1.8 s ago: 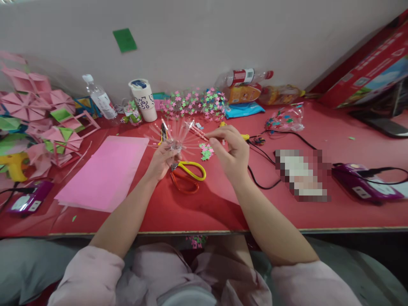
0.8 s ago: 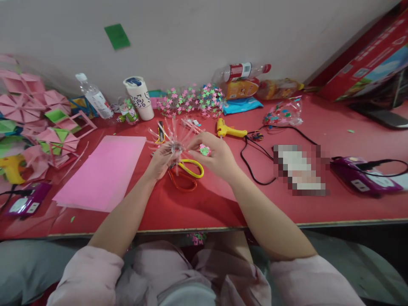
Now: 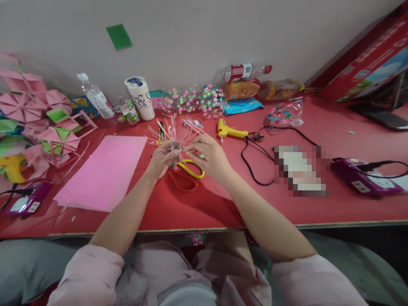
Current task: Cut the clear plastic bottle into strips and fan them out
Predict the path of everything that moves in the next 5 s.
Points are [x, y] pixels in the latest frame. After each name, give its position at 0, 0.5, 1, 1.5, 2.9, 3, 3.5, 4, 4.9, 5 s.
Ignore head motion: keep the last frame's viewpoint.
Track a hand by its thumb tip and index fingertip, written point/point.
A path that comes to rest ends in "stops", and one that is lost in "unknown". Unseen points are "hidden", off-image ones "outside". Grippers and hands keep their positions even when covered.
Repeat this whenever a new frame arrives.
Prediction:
clear plastic bottle top cut into strips: [177, 149] [175, 147] [170, 145] [166, 143] [164, 142] [165, 142] [165, 142] [168, 144] [177, 151] [179, 151]
left hand: [182, 151]/[179, 145] [182, 151]/[179, 144] [178, 149]/[174, 140] [175, 146]/[169, 139] [173, 143]/[167, 139] [173, 143]/[167, 139] [173, 143]/[166, 139] [176, 146]/[170, 139] [178, 155]/[182, 147] [179, 156]/[183, 147]
right hand: [187, 150]/[184, 154] [188, 150]/[187, 152] [191, 148]/[186, 147] [188, 151]/[190, 157] [183, 156]/[185, 161] [182, 157]/[185, 163] [181, 159]/[179, 163] [197, 148]/[189, 148] [203, 137]/[197, 136] [203, 137]/[197, 134]

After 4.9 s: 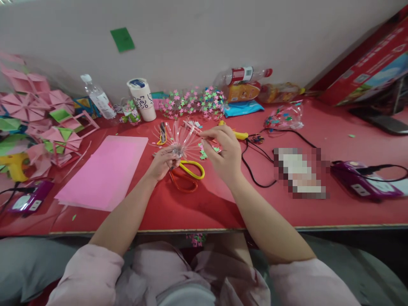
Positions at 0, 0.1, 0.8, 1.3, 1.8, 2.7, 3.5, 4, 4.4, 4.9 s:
clear plastic bottle top cut into strips: [177, 152] [179, 152] [176, 149] [171, 145] [167, 149] [168, 152] [170, 153] stops
left hand: [179, 156]/[182, 148] [179, 156]/[183, 148] [180, 154]/[180, 146] [178, 148]/[172, 141] [175, 152]/[167, 147] [177, 153]/[173, 146] [179, 156]/[175, 148] stops
right hand: [204, 139]/[198, 137] [203, 139]/[197, 135] [200, 137]/[194, 137] [201, 127]/[196, 127] [190, 144]/[185, 140] [187, 146]/[184, 139] [186, 147]/[184, 142] [185, 148]/[181, 141] [185, 149]/[183, 145] [191, 146]/[183, 140]

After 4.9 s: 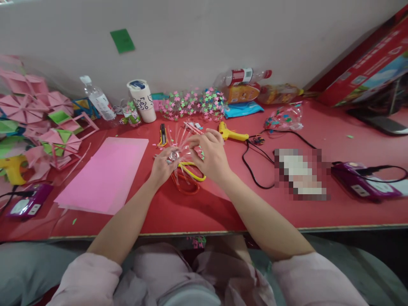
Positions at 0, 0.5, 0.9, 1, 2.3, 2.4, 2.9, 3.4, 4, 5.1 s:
right hand: [193, 148]/[185, 142] [193, 146]/[187, 143] [190, 149]/[187, 142] [190, 150]/[187, 142] [188, 148]/[183, 145] [186, 150]/[181, 143] [187, 148]/[180, 148] [187, 148]/[184, 139] [185, 149]/[185, 153] [186, 149]/[185, 150]

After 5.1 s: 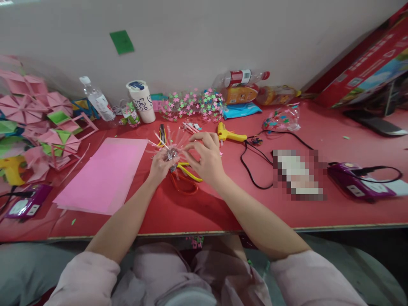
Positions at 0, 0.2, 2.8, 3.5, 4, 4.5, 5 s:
right hand: [185, 149]/[183, 150] [185, 153]/[184, 157] [181, 154]/[180, 154] [191, 147]/[184, 148] [192, 145]/[186, 143] [187, 149]/[182, 145] [184, 149]/[180, 151]

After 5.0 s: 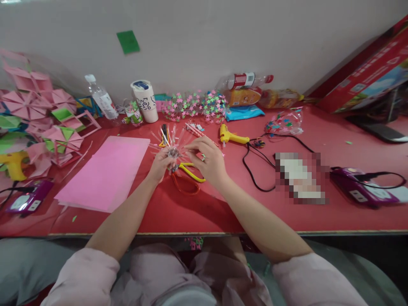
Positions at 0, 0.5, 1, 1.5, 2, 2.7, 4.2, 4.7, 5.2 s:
left hand: [175, 162]/[178, 153] [177, 161]/[180, 153] [180, 162]/[181, 153] [185, 163]/[184, 154] [182, 162]/[181, 153] [181, 163]/[182, 153] [181, 158]/[180, 151] [183, 163]/[184, 155] [182, 162]/[183, 154]
right hand: [187, 149]/[183, 151] [186, 153]/[182, 145] [184, 156]/[184, 158] [185, 153]/[187, 159] [183, 155]/[184, 156] [185, 152]/[186, 153] [186, 151]/[184, 152] [186, 153]/[186, 156] [185, 155]/[183, 157]

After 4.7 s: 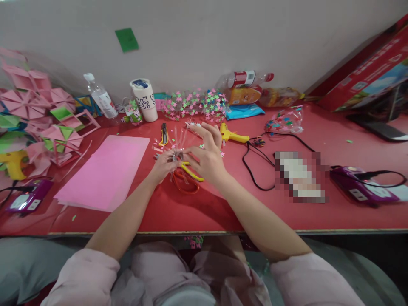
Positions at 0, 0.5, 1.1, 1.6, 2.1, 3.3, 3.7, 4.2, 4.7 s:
left hand: [183, 162]/[184, 155] [181, 161]/[183, 153] [180, 161]/[181, 152] [181, 161]/[181, 152] [181, 162]/[181, 152] [184, 163]/[184, 154] [182, 160]/[180, 152] [180, 160]/[178, 149] [180, 156]/[177, 146]
right hand: [185, 152]/[185, 155] [184, 154]/[183, 156] [185, 153]/[181, 149] [183, 153]/[180, 153] [183, 153]/[181, 154] [185, 153]/[186, 157] [182, 158]/[183, 156] [196, 145]/[189, 145] [182, 157]/[178, 155]

